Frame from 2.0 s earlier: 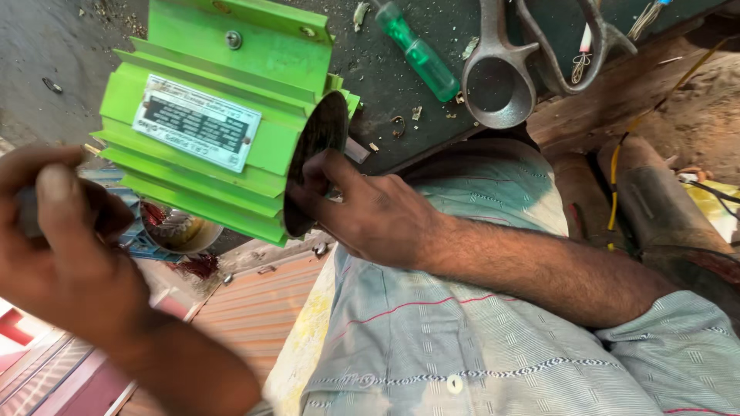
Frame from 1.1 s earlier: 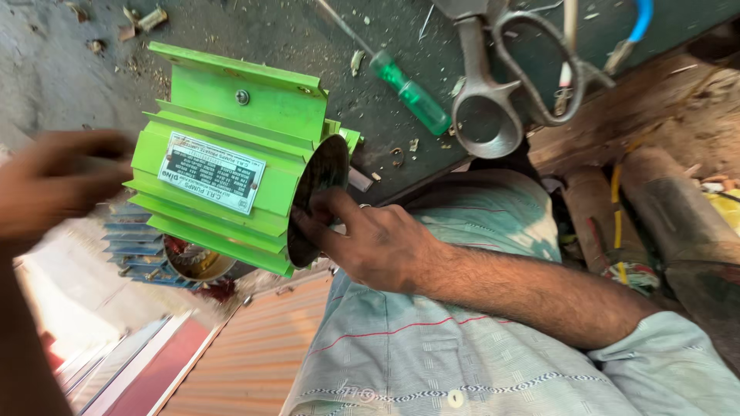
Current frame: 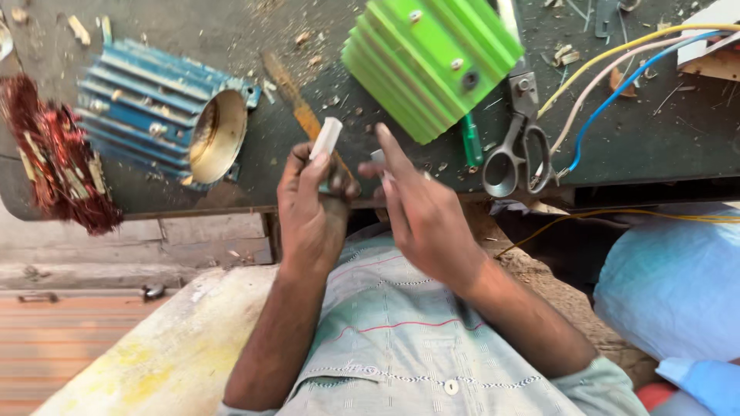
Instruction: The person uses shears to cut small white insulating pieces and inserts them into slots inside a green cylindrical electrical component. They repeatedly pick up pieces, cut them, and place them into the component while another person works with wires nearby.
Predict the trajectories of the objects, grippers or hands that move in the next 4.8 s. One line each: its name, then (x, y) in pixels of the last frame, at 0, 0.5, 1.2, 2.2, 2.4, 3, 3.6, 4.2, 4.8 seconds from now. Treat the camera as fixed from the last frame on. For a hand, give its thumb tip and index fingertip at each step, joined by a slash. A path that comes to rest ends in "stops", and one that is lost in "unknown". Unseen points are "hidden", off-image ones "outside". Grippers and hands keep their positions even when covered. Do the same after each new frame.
large metal shears: (523, 98) (523, 98) (523, 98) (523, 98) (523, 98) (523, 98) outside (654, 264) (444, 281)
small white insulating piece: (326, 139) (329, 134) (367, 197) (346, 172) (349, 171) (325, 143) (332, 136) (396, 147) (374, 205)
bunch of bluish-white insulating strips: (333, 180) (296, 161) (312, 111) (312, 111) (312, 111) (312, 111) (312, 111) hidden hidden
left hand: (319, 161)/(319, 155) (319, 149)/(320, 147) (367, 208)/(374, 176) (351, 172)/(354, 158) (351, 173)/(356, 160) (324, 147)/(326, 131) (323, 134)/(325, 116) (379, 161)/(357, 131) (358, 243)/(325, 195)
right hand: (389, 186)/(389, 130) (364, 172)/(347, 104) (379, 203)/(391, 157) (591, 134)/(605, 115) (495, 118)/(511, 102) (494, 53)/(544, 20) (494, 44)/(515, 45) (474, 308)/(496, 268) outside/(429, 325)

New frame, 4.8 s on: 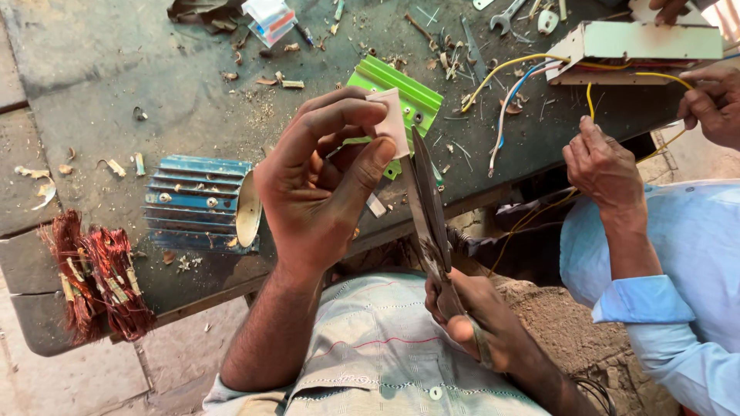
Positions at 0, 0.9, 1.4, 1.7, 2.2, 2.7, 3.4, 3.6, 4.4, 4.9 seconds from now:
large metal shears: (432, 248) (463, 237) (462, 233) (456, 238) (463, 242) (471, 243) stops
small white insulating piece: (390, 122) (409, 136) (409, 142) (411, 143) (417, 148) (420, 150) (421, 151) (420, 152) (427, 162) (429, 165)
left hand: (384, 151)/(369, 122) (402, 165)/(385, 134) (402, 168)/(385, 139) (403, 173)/(388, 141) (409, 174)/(394, 142) (412, 176)/(397, 144) (412, 173)/(399, 145) (410, 173)/(397, 145) (415, 185)/(407, 156) (418, 190)/(408, 157)
right hand: (457, 334)/(434, 302) (464, 337)/(444, 308) (460, 336)/(447, 310) (462, 339)/(441, 308) (441, 330)/(446, 311) (453, 341)/(446, 312) (442, 337)/(446, 312) (436, 334)/(447, 313) (425, 324)/(442, 303) (428, 323)/(442, 302)

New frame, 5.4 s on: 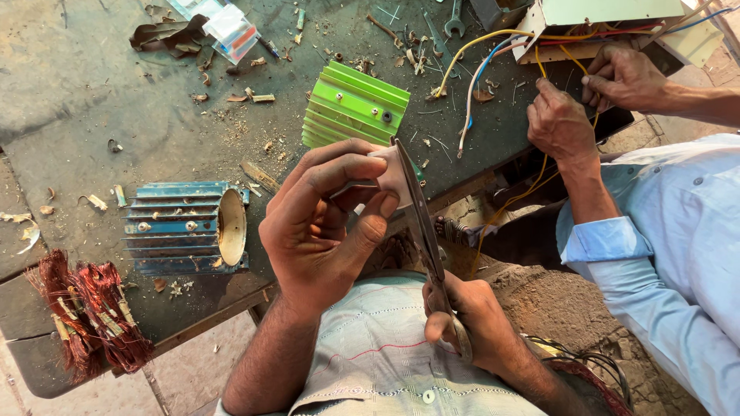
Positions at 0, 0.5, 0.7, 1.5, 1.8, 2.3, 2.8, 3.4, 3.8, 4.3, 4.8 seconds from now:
large metal shears: (429, 248) (429, 248) (430, 249) (423, 241) (433, 224) (354, 221) (298, 181) (298, 184) (295, 184) (327, 201) (327, 201)
small white insulating piece: (393, 174) (400, 189) (402, 191) (376, 187) (318, 222) (264, 267) (298, 266) (308, 266) (307, 261) (304, 255) (296, 260)
left hand: (386, 201)/(370, 168) (395, 208)/(383, 178) (395, 213)/(385, 175) (367, 205)/(351, 177) (310, 227)/(289, 202) (247, 271)/(245, 257) (290, 279)/(284, 264) (298, 268)/(291, 256) (294, 264)/(288, 257) (293, 257)/(289, 255) (285, 262)/(289, 253)
right hand: (417, 324)/(434, 302) (415, 324)/(428, 297) (412, 322)/(430, 297) (432, 321)/(425, 289) (427, 273)/(433, 278) (364, 266)/(389, 256) (321, 223)/(334, 209) (325, 225)/(329, 215) (324, 226)/(328, 215) (319, 261)/(308, 240) (301, 270)/(302, 251)

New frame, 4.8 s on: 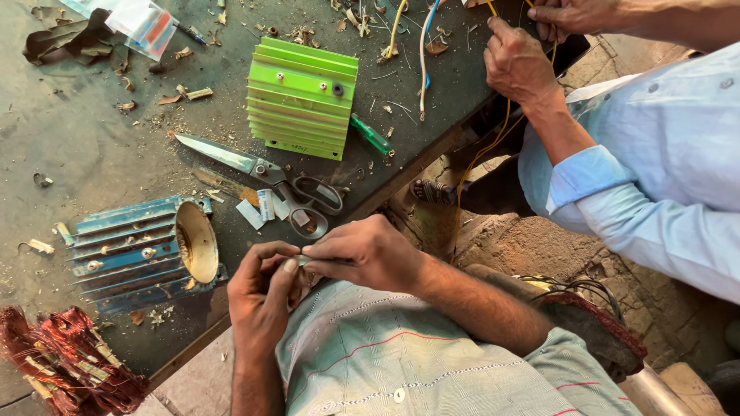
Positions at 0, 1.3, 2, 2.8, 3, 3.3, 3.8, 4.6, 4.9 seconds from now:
green finned motor housing: (302, 99) (302, 99) (337, 84) (333, 77) (328, 74) (334, 65) (334, 56) stops
small white insulating piece: (303, 259) (380, 180) (455, 158) (363, 106) (346, 92) hidden hidden hidden hidden
left hand: (291, 262)/(293, 252) (373, 181)/(372, 170) (372, 70)/(351, 40) (341, 54)/(333, 39) (313, 34)/(319, 28) (329, 34)/(329, 28) (330, 24)/(331, 26) (331, 37)/(333, 34) (330, 37)/(334, 36)
right hand: (312, 271)/(307, 251) (390, 193)/(390, 167) (455, 168)/(454, 147) (353, 109)/(358, 99) (342, 99)/(352, 95) (345, 96)/(351, 90) (342, 98)/(348, 90) (348, 112)/(358, 94) (346, 113)/(352, 102)

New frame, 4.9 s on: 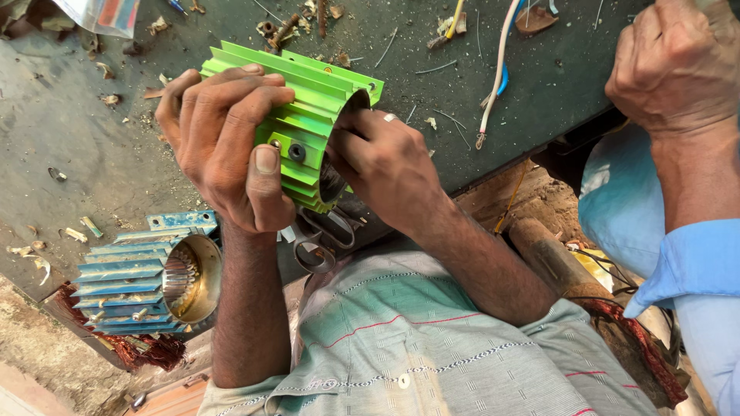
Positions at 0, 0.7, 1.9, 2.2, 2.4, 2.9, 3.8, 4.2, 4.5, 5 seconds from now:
green finned motor housing: (291, 125) (291, 123) (289, 131) (291, 130) (290, 131) (289, 132) (163, 237) stops
left hand: (265, 142)/(285, 89) (262, 145)/(282, 88) (258, 153)/(277, 98) (266, 153)/(282, 97) (269, 154)/(284, 99) (289, 148)/(293, 83) (77, 403)/outside outside outside (140, 409)/(122, 406)
right hand: (328, 157)/(335, 141) (325, 155)/(322, 136) (330, 149)/(335, 142) (330, 150)/(338, 141) (332, 148)/(339, 138) (358, 165)/(336, 147) (328, 247)/(329, 230) (251, 254)/(230, 218) (244, 246)/(241, 223) (252, 246)/(251, 219)

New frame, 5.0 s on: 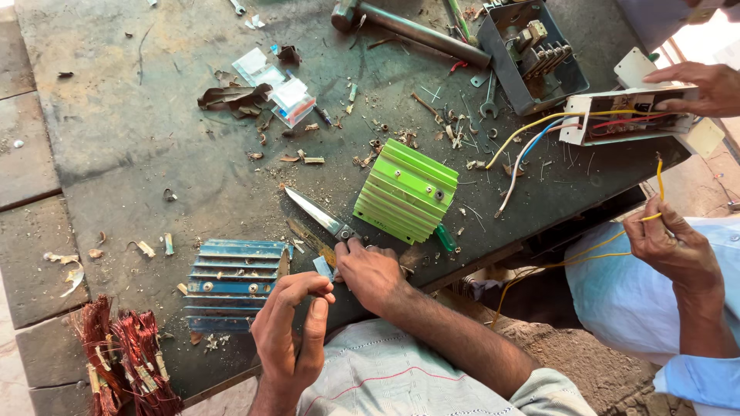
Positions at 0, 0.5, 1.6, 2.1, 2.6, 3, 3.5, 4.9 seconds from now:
green finned motor housing: (405, 192) (405, 192) (405, 192) (405, 192) (405, 192) (414, 202) (411, 208) (406, 208)
small white insulating piece: hidden (339, 273) (385, 288) (392, 296) (408, 290) (461, 271) (433, 246) hidden
left hand: (318, 295)/(322, 280) (321, 298)/(325, 286) (369, 286)/(366, 283) (386, 300)/(382, 291) (404, 294)/(403, 289) (439, 181)/(424, 165) (403, 196)/(400, 190) (391, 210)/(388, 195)
right hand: (340, 276)/(348, 257) (339, 277)/(349, 259) (387, 301)/(383, 273) (399, 307)/(395, 286) (413, 310)/(413, 290) (459, 281)/(465, 264) (424, 252)/(431, 235) (392, 238)/(398, 233)

